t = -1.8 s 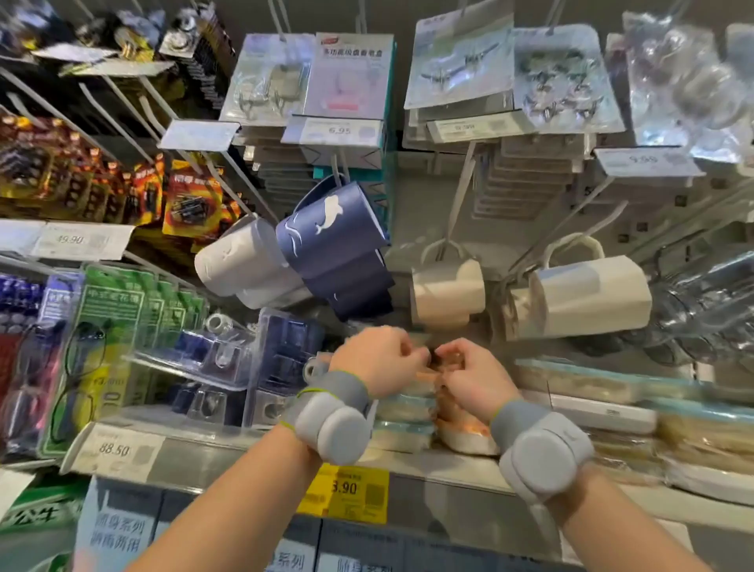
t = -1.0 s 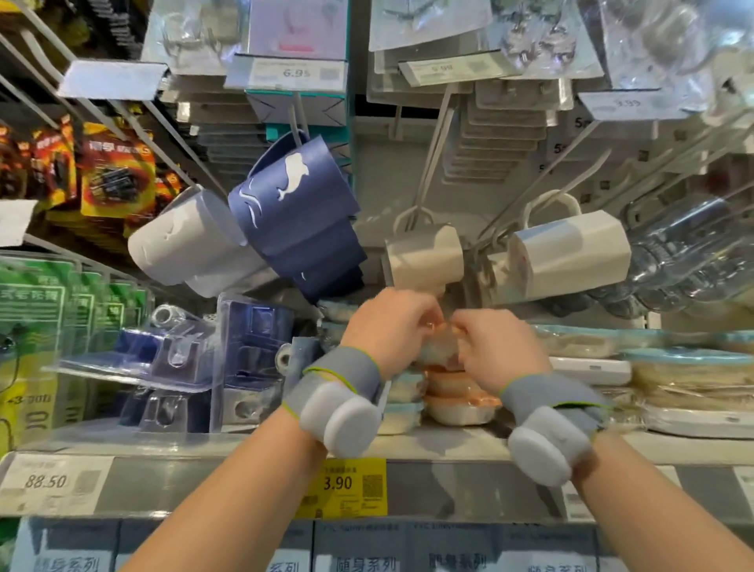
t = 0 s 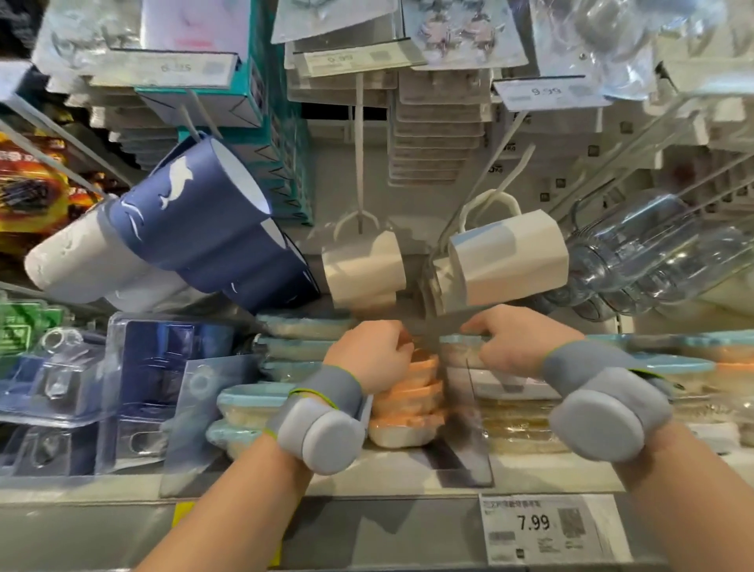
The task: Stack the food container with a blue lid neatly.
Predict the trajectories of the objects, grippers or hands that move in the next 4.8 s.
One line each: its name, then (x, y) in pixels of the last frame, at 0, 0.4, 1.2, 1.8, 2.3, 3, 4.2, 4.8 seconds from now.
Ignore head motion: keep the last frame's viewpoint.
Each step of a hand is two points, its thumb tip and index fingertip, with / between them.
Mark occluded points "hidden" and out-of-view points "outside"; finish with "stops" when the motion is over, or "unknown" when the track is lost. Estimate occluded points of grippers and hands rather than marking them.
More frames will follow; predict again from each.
food container with blue lid: (477, 349) (452, 333) (343, 298) (290, 344) (306, 377) (337, 380) stops
food container with blue lid: (669, 372) (669, 372) (669, 372) (669, 372) (669, 372) hidden (608, 336) (447, 318)
left hand: (409, 341)/(406, 341) (441, 339)/(445, 310) (328, 266)/(335, 254) (265, 339)/(282, 326) (308, 346)/(289, 343) (470, 301)/(454, 311) (584, 359)/(544, 312) (408, 316)/(406, 296)
right hand: (470, 350)/(455, 330) (460, 327)/(436, 319) (363, 299)/(342, 287) (303, 332)/(296, 336) (312, 345)/(316, 364) (516, 321)/(522, 350) (600, 326)/(607, 340) (473, 323)/(464, 318)

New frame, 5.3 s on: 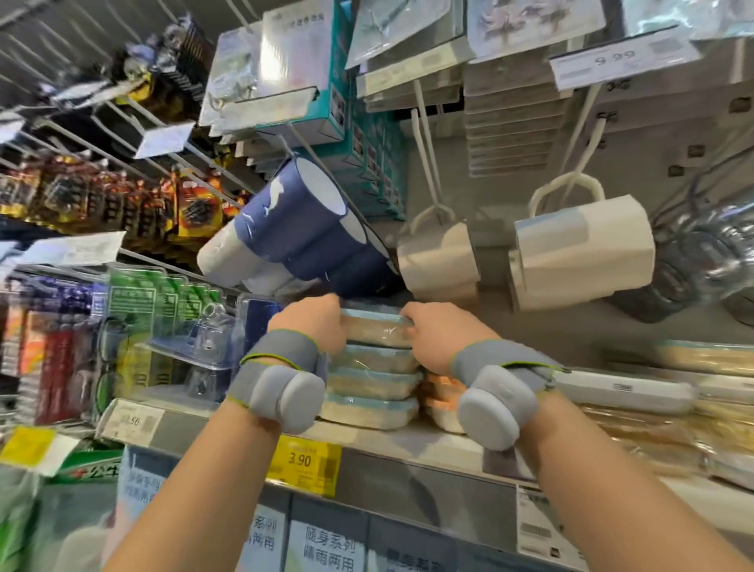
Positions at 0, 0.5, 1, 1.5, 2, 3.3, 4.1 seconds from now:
food container with blue lid: (707, 356) (707, 356) (707, 356) (707, 356) (721, 353) (495, 316) (403, 306)
left hand: (329, 327)/(332, 311) (362, 296)/(342, 314) (512, 258)/(478, 288) (679, 360)/(665, 350) (703, 373)/(683, 342) (461, 307)/(457, 288) (377, 307)/(359, 291)
right hand: (413, 327)/(402, 322) (396, 310)/(399, 326) (508, 311)/(503, 313) outside outside (501, 330)/(501, 319) (415, 281)/(402, 297)

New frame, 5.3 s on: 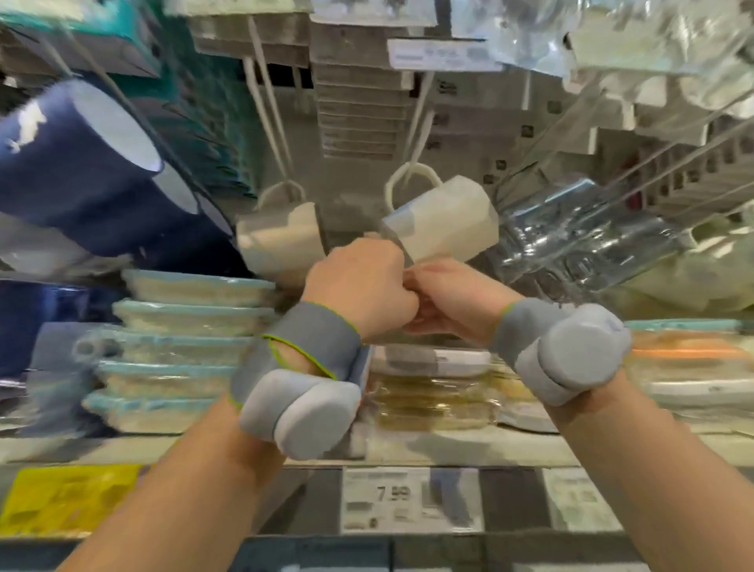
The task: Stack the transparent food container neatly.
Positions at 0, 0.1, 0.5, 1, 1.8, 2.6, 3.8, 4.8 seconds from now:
transparent amber food container: (512, 387) (512, 387) (512, 387) (512, 387) (512, 387) (512, 387) (456, 361) (463, 363)
white and grey flat box: (426, 361) (426, 361) (426, 361) (503, 358) (553, 328) (534, 329) hidden hidden
left hand: (407, 288)/(381, 291) (439, 311)/(411, 316) (477, 372)/(438, 349) (484, 372)/(452, 339) (534, 331)/(513, 324) (518, 344)/(479, 328) (430, 347)/(411, 353) (552, 350)/(514, 348)
right hand: (390, 283)/(385, 297) (419, 308)/(416, 319) (502, 314)/(484, 320) (464, 333)/(460, 339) (524, 316)/(521, 313) (535, 337)/(532, 343) (480, 338)/(489, 341) (504, 311)/(512, 319)

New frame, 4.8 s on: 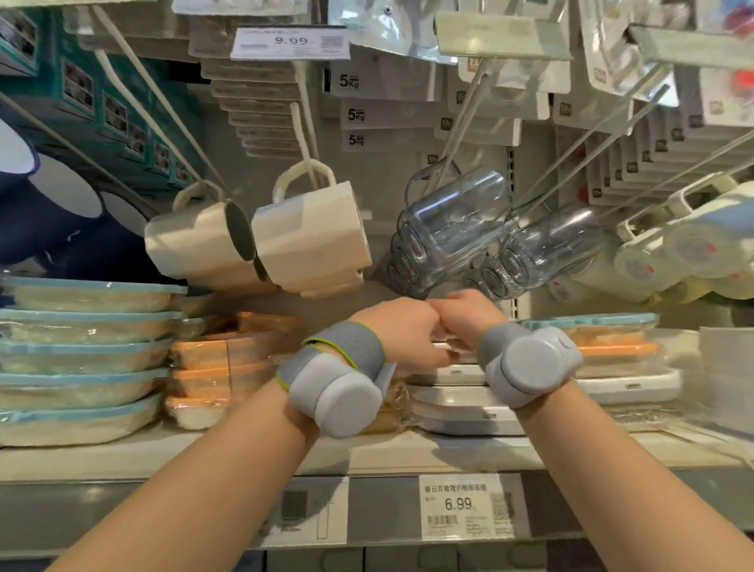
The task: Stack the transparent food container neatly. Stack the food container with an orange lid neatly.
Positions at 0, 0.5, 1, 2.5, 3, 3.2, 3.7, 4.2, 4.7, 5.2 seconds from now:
food container with blue lid: (595, 326) (570, 323) (547, 320) (153, 250) (144, 256) (146, 257) (159, 265) (101, 261) stops
left hand: (458, 349)/(427, 348) (503, 333)/(497, 327) (532, 325)/(523, 323) (103, 249)/(102, 224) (58, 247)/(63, 233) (62, 252)/(68, 236) (56, 263)/(40, 223) (196, 245)/(203, 246) (476, 325)/(460, 320) (587, 364)/(553, 353)
right hand: (424, 310)/(426, 318) (525, 275)/(513, 282) (523, 276)/(512, 286) (127, 262)/(139, 240) (116, 256)/(143, 248) (114, 261)/(136, 253) (108, 275)/(147, 238) (205, 258)/(197, 266) (477, 298)/(477, 320) (589, 330)/(596, 343)

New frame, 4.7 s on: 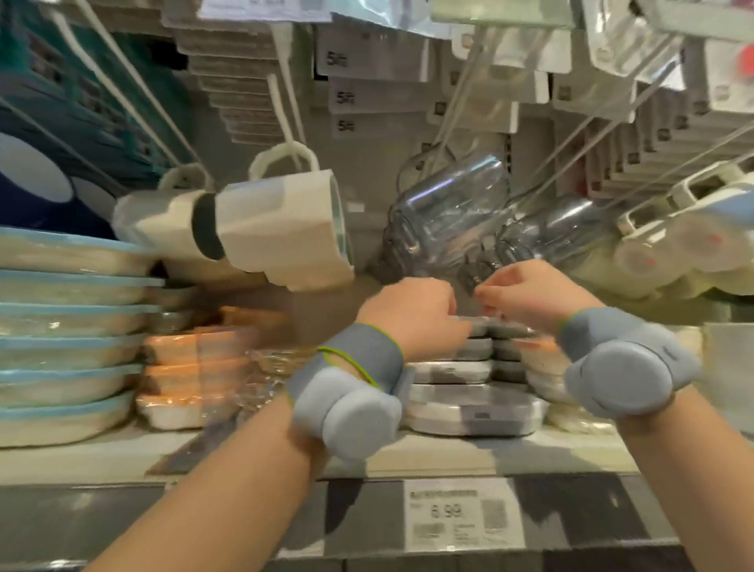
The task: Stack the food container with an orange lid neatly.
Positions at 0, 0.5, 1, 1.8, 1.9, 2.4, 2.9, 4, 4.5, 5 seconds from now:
food container with orange lid: (544, 351) (590, 353) (480, 311) (353, 331) (351, 335) (333, 333) stops
transparent amber food container: (580, 420) (580, 420) (580, 420) (580, 420) (580, 420) (580, 420) (580, 420) (580, 420) (612, 410) (630, 392)
white and grey flat box: (554, 388) (554, 388) (554, 388) (554, 388) (554, 388) (554, 388) (618, 389) (510, 388) (479, 386) (448, 384)
left hand: (472, 319)/(455, 315) (590, 361)/(552, 349) (478, 297)/(454, 289) (367, 329)/(345, 325) (365, 339)/(348, 332) (475, 333)/(451, 312) (606, 396)/(548, 362) (491, 400)/(453, 365) (589, 432)/(570, 372) (584, 338)/(595, 335)
right hand: (473, 291)/(473, 314) (591, 326)/(598, 339) (481, 275)/(484, 298) (364, 301)/(370, 325) (364, 305)/(367, 330) (501, 321)/(515, 342) (589, 365)/(600, 369) (495, 354)/(498, 354) (603, 366)/(597, 366) (607, 340)/(605, 339)

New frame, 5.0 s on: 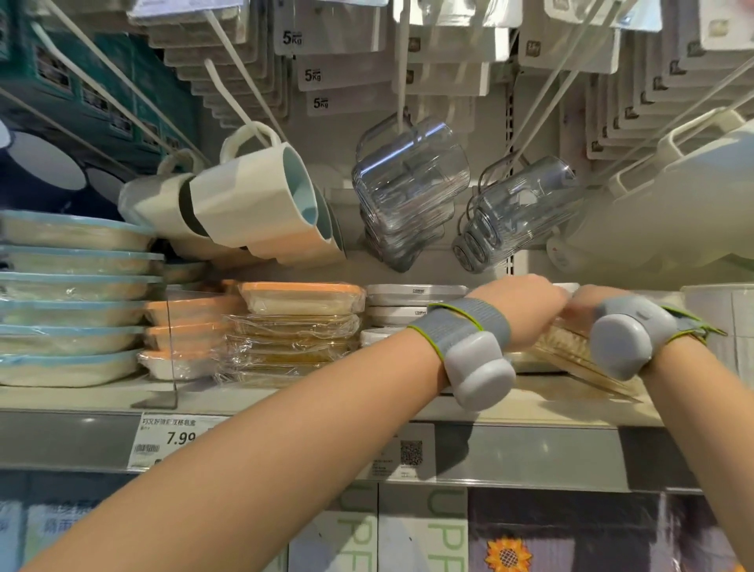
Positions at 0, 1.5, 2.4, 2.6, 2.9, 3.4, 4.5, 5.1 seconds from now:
food container with orange lid: (302, 298) (302, 298) (416, 269) (379, 253) (305, 268) (254, 264) (215, 276) hidden
transparent amber food container: (577, 354) (291, 265) (328, 297) (329, 303) stops
left hand: (533, 300)/(551, 298) (214, 251)/(215, 250) (241, 275)/(246, 272) (246, 291)/(249, 288) (256, 290)/(260, 294) (222, 258)/(238, 254) (212, 272)/(210, 277) (189, 233)/(117, 270)
right hand: (574, 306)/(579, 305) (263, 276)/(330, 239) (448, 261)/(417, 240) (409, 246)/(403, 250) (335, 266)/(330, 262) (278, 258)/(288, 260) (238, 286)/(235, 265) (253, 270)/(285, 297)

